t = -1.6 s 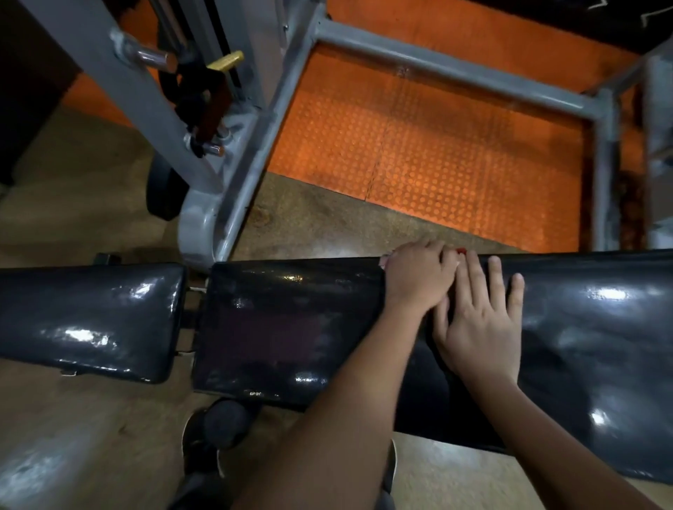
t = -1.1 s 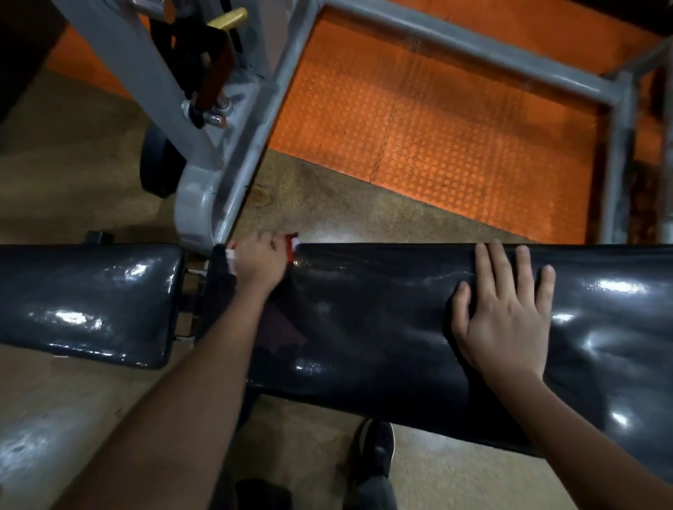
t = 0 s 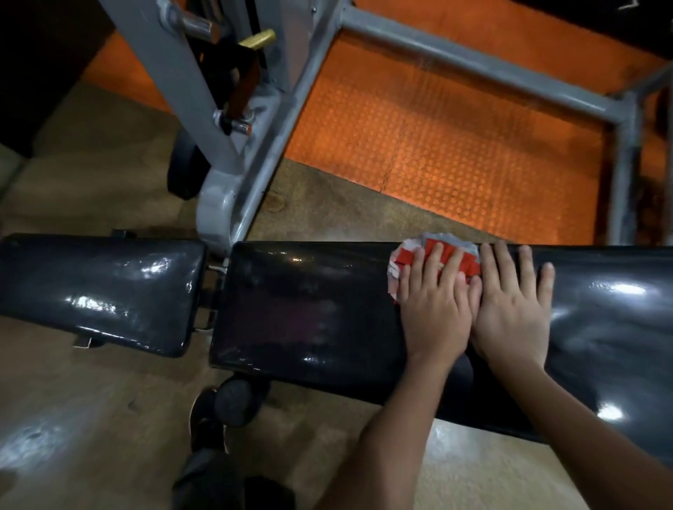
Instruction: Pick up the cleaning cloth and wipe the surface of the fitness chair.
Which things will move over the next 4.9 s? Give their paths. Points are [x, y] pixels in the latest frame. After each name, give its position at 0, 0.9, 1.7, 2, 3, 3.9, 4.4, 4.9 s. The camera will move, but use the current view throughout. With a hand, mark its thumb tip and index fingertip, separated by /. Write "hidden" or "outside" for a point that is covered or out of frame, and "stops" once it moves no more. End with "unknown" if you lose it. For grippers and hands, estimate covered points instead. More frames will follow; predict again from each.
round red, white and blue cleaning cloth: [433, 267] [427, 283] [390, 302] [375, 316] [371, 329] [308, 269] [237, 247] [338, 242]
left hand: [463, 276]/[455, 251] [452, 296]/[447, 263] [409, 316]/[402, 285] [383, 331]/[383, 298] [386, 348]/[383, 312] [333, 276]/[325, 248] [242, 248]/[244, 245] [352, 246]/[359, 239]
right hand: [479, 278]/[497, 245] [479, 279]/[497, 245] [475, 278]/[493, 244] [477, 279]/[493, 248] [430, 297]/[429, 270] [342, 279]/[352, 251] [343, 278]/[353, 249] [356, 279]/[369, 246]

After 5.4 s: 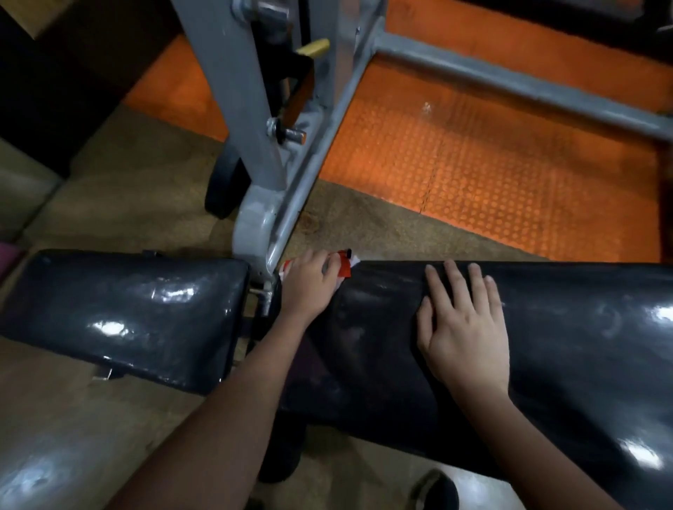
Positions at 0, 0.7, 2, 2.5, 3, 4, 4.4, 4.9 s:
round red, white and blue cleaning cloth: [322, 267] [326, 263] [317, 287] [316, 288] [315, 289] [306, 271] [279, 338] [298, 270]
left hand: [332, 257]/[330, 265] [335, 268]/[334, 262] [335, 287]/[331, 262] [334, 289]/[331, 265] [331, 290]/[328, 266] [299, 260]/[302, 252] [273, 334]/[269, 311] [295, 259]/[296, 254]
right hand: [430, 299]/[442, 268] [430, 308]/[440, 278] [398, 319]/[418, 282] [388, 320]/[413, 279] [383, 318]/[404, 280] [391, 311]/[408, 276] [386, 310]/[404, 279] [383, 309]/[402, 278]

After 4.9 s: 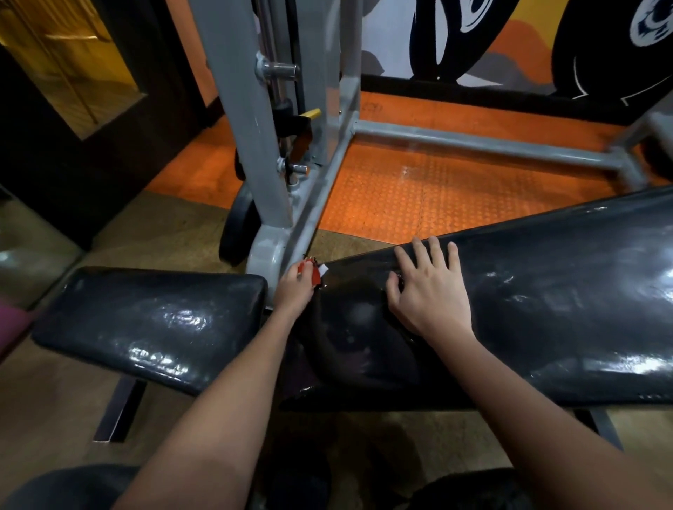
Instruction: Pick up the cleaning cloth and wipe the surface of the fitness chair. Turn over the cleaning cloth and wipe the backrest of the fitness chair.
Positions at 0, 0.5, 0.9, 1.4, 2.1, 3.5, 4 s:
round red, white and blue cleaning cloth: [310, 273] [292, 347] [296, 322] [318, 381] [291, 361] [357, 279] [326, 291]
left hand: [307, 259]/[307, 261] [289, 334]/[290, 330] [289, 307]/[299, 310] [338, 383]/[312, 366] [283, 352]/[284, 344] [391, 280]/[382, 258] [291, 276]/[305, 280]
right hand: [394, 273]/[406, 251] [371, 286]/[380, 256] [367, 318]/[374, 286] [366, 314]/[371, 282] [389, 310]/[381, 285] [396, 295]/[405, 255] [397, 295]/[405, 260]

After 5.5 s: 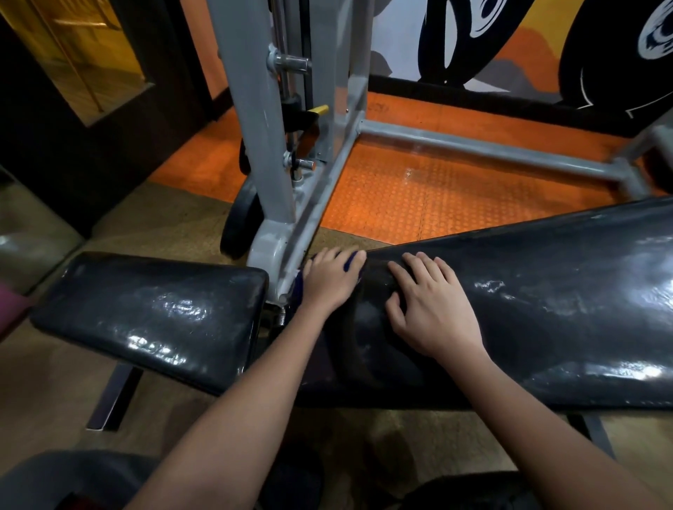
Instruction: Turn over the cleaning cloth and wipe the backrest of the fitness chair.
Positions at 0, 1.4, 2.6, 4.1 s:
round red, white and blue cleaning cloth: [328, 271] [354, 266] [290, 344] [217, 301]
left hand: [362, 252]/[354, 246] [371, 257]/[365, 244] [286, 327]/[288, 315] [244, 310]/[248, 289]
right hand: [396, 294]/[400, 268] [393, 293]/[398, 268] [391, 289]/[399, 267] [273, 303]/[287, 285]

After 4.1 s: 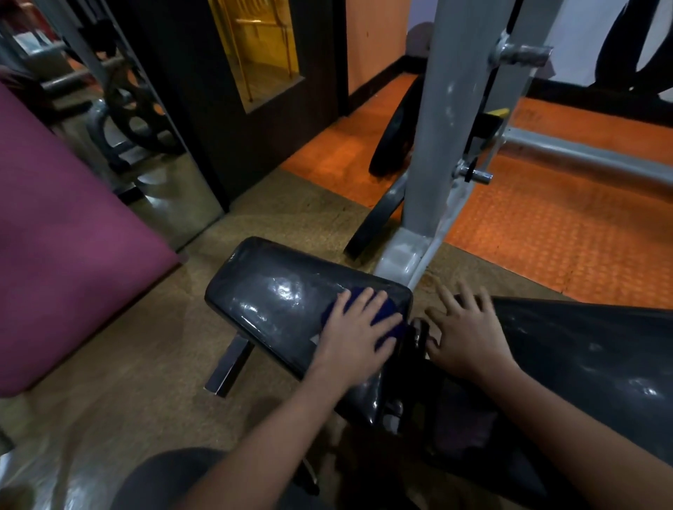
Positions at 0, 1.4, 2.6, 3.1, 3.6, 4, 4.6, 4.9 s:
round red, white and blue cleaning cloth: [363, 315] [344, 274] [314, 267] [341, 298] [365, 300] [383, 305] [352, 271] [364, 291]
left hand: [394, 335]/[396, 310] [375, 284]/[360, 268] [344, 272]/[324, 258] [368, 314]/[355, 282] [388, 323]/[374, 288] [413, 334]/[403, 297] [380, 274]/[356, 275] [374, 307]/[376, 290]
right hand: [425, 335]/[436, 314] [495, 318]/[524, 287] [430, 322]/[462, 293] [433, 319]/[450, 301] [435, 324]/[448, 307] [429, 321]/[444, 306] stops

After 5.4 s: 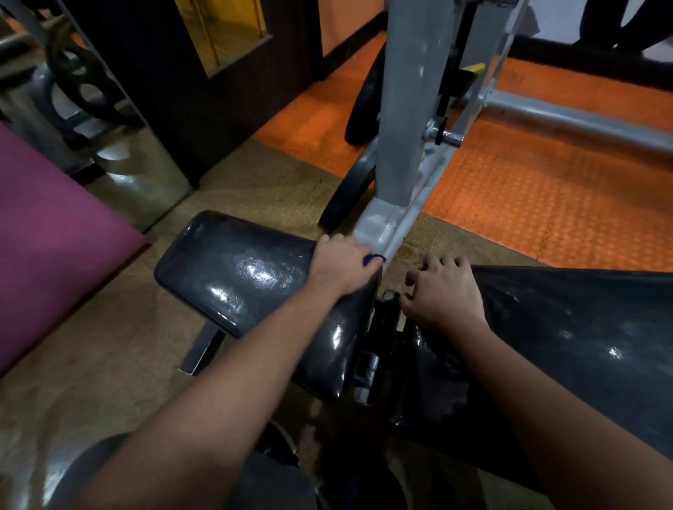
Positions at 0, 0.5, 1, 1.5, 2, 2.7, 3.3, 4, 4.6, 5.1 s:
round red, white and blue cleaning cloth: [352, 256] [268, 251] [246, 257] [299, 254] [243, 246] [210, 265] [193, 269] [230, 240] [189, 225] [170, 258]
left hand: [378, 259]/[360, 257] [274, 236]/[274, 219] [211, 244]/[215, 231] [168, 250]/[167, 234] [158, 246]/[189, 250] [184, 260]/[205, 254] [177, 261]/[199, 253] [181, 259]/[208, 251] [181, 257]/[198, 255] [177, 259]/[204, 252]
right hand: [398, 290]/[412, 279] [391, 287]/[401, 268] [251, 246]/[264, 226] [289, 245]/[296, 231] [233, 240]/[241, 217] [190, 288]/[191, 251] [180, 294]/[173, 261] [214, 237]/[224, 216] [166, 229]/[188, 222] [141, 261]/[168, 255]

